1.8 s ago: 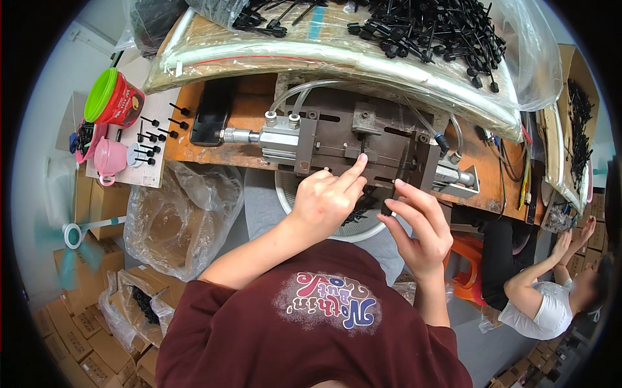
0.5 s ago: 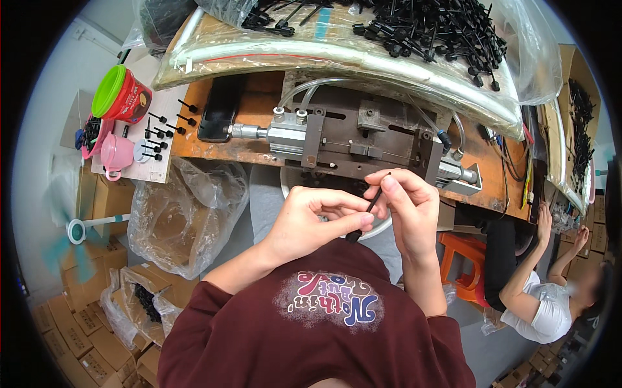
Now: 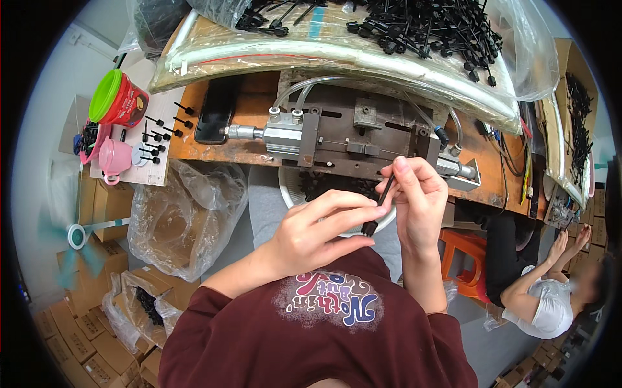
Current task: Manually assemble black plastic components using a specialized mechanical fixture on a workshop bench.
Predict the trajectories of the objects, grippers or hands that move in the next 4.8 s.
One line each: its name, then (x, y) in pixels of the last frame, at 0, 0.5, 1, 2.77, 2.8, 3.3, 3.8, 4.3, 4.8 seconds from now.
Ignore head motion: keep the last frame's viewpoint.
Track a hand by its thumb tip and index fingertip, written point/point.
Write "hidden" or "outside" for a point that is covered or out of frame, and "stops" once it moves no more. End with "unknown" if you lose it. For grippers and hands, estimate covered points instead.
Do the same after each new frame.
black plastic stem with cap: (381, 202) (377, 209) (383, 204) (375, 191) (374, 186) (366, 142) (366, 142) hidden hidden
left hand: (371, 230)/(383, 213) (357, 252)/(370, 237) (358, 247)/(368, 230) (353, 227)/(363, 212) (353, 223)/(362, 209) (356, 187)/(361, 174) (354, 186)/(360, 176) (356, 233)/(360, 206) (360, 237)/(367, 209)
right hand: (402, 160)/(388, 170) (408, 165)/(391, 174) (408, 170)/(391, 179) (379, 187)/(377, 173) (381, 185)/(380, 167) (386, 200)/(387, 190) (428, 65)/(427, 41) (394, 40)/(385, 18) (396, 40)/(395, 26)

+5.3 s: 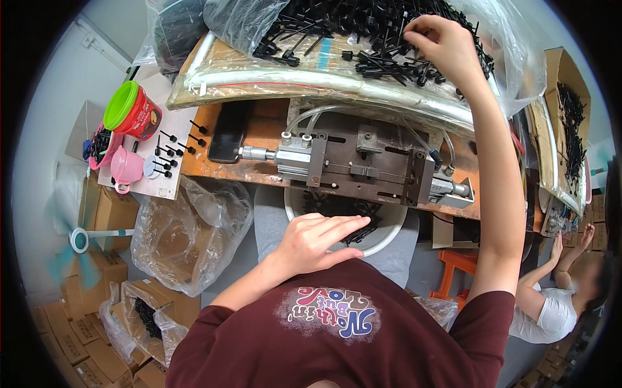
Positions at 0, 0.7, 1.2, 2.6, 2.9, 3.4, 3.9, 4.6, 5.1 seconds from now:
black plastic stem with cap: hidden (378, 179) (366, 166) hidden hidden hidden hidden hidden hidden
black plastic stem with cap: hidden (401, 178) (424, 181) (366, 165) (363, 181) hidden hidden hidden hidden
black plastic stem with cap: hidden hidden hidden hidden hidden hidden hidden (389, 82) (372, 186)
black plastic stem with cap: hidden hidden hidden hidden hidden hidden (392, 67) (384, 63) (334, 171)
left hand: (357, 254)/(365, 221) (365, 220)/(375, 198) (360, 209)/(364, 195) (386, 76)/(366, 53) (368, 75)/(360, 58) (392, 72)/(395, 58) (380, 65)/(380, 56) (393, 74)/(397, 84) (345, 187)/(359, 176)
right hand: (407, 35)/(408, 28) (422, 161)/(411, 148) (421, 206)/(425, 180) (366, 205)/(365, 200) (358, 226)/(363, 214) (344, 250)/(347, 226) (351, 247)/(356, 221) (379, 209)/(393, 189) (364, 217)/(372, 204)

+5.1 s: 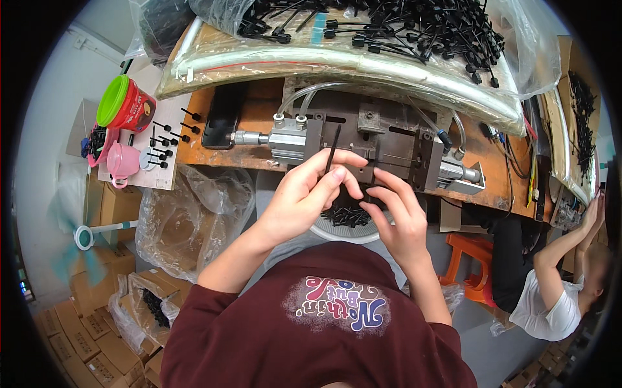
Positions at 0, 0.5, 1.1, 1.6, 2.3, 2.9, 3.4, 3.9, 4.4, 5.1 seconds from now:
black plastic stem with cap: (374, 170) (369, 148) (368, 149) hidden hidden hidden hidden hidden hidden hidden
black plastic stem with cap: (331, 155) (347, 157) (353, 191) (363, 214) (372, 218) (370, 218) (368, 154) (370, 147) hidden hidden
left hand: (344, 172)/(359, 160) (333, 190)/(341, 144) (340, 231)/(344, 212) (348, 250)/(354, 234) (350, 252)/(360, 237) (349, 252)/(358, 235) (360, 200)/(361, 188) (361, 194)/(364, 181) (359, 249)/(360, 237) (328, 238)/(330, 235)
right hand: (367, 203)/(375, 190) (368, 190)/(367, 182) (366, 184)/(368, 176) (394, 171)/(384, 170) (403, 172)/(390, 182) (393, 184)/(381, 189) (383, 198)/(383, 188) (381, 223)/(380, 218) unknown

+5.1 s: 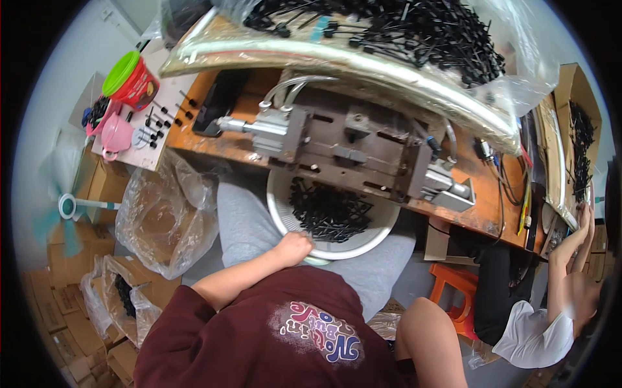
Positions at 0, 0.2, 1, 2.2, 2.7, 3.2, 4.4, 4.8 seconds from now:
bunch of black plastic stems: hidden hidden (358, 40) (389, 142) (357, 225) (393, 239) (351, 246) (343, 244)
black plastic stem with cap: hidden hidden hidden hidden (337, 186) (347, 152) hidden hidden
left hand: (304, 251)/(306, 248) (300, 254)/(299, 254) (304, 263)/(309, 247) (298, 198)/(295, 168) (326, 224)/(332, 197) (329, 200)/(338, 186) (290, 193)/(303, 179) (313, 184)/(321, 172)

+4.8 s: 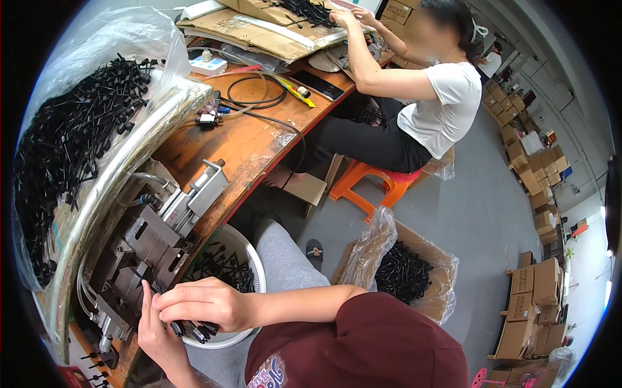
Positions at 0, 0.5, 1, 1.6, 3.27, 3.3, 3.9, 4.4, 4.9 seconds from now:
bunch of black plastic stems: (190, 323) (201, 312) (201, 293) (204, 281) hidden hidden hidden hidden hidden
black plastic stem with cap: hidden hidden (177, 280) (142, 269) hidden hidden hidden hidden hidden
black plastic stem with cap: hidden hidden hidden hidden (172, 267) (169, 264) (145, 263) (136, 286) hidden
bunch of black plastic stems: hidden hidden hidden hidden hidden hidden hidden (59, 214) (76, 183)
left hand: (160, 307)/(154, 295) (165, 301)/(157, 292) (197, 322)/(167, 299) (175, 300)/(164, 290) (176, 299)/(163, 290) (176, 299)/(163, 290) (229, 335)/(217, 323) (232, 336)/(223, 324) (234, 337)/(227, 328)
right hand: (186, 325)/(168, 312) (193, 313)/(176, 299) (191, 291)/(169, 284) (188, 279)/(187, 266) (189, 298)/(174, 281) (187, 293)/(173, 280) (177, 291)/(164, 286) (93, 219)/(88, 204) (90, 175)/(69, 182)

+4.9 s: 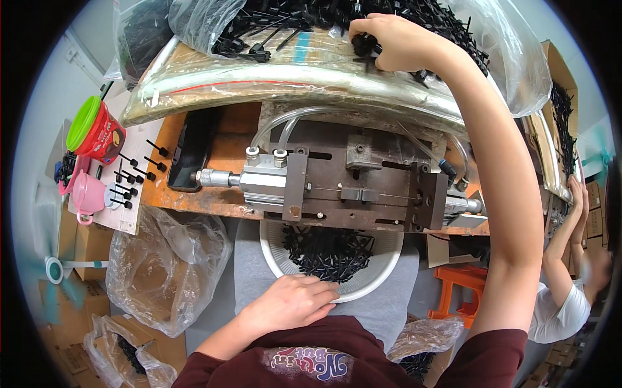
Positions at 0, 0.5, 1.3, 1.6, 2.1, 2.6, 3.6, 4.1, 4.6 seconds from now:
bunch of black plastic stems: (366, 46) (353, 33) (402, 37) (456, 66) (410, 252) (431, 260) hidden hidden hidden
black plastic stem with cap: hidden hidden hidden hidden (356, 226) (362, 188) hidden hidden hidden
black plastic stem with cap: hidden hidden hidden hidden hidden hidden (359, 193) (362, 188) (361, 210)
black plastic stem with cap: hidden hidden hidden hidden hidden hidden (432, 248) (428, 243) (390, 221)
left hand: (331, 308)/(334, 295) (337, 311)/(339, 294) (341, 311)/(343, 295) (352, 280)/(360, 261) (354, 264)/(365, 242) (344, 244)/(358, 227) (352, 254)/(360, 234) (351, 243)/(358, 227) (349, 267)/(355, 248)
right hand: (387, 61)/(355, 34) (364, 40)/(352, 23) (397, 42)/(398, 32) (440, 68)/(435, 55) (392, 252)/(394, 237) (410, 260)/(415, 244) (394, 249)/(431, 219) (384, 275)/(414, 249) (372, 257)/(388, 243)

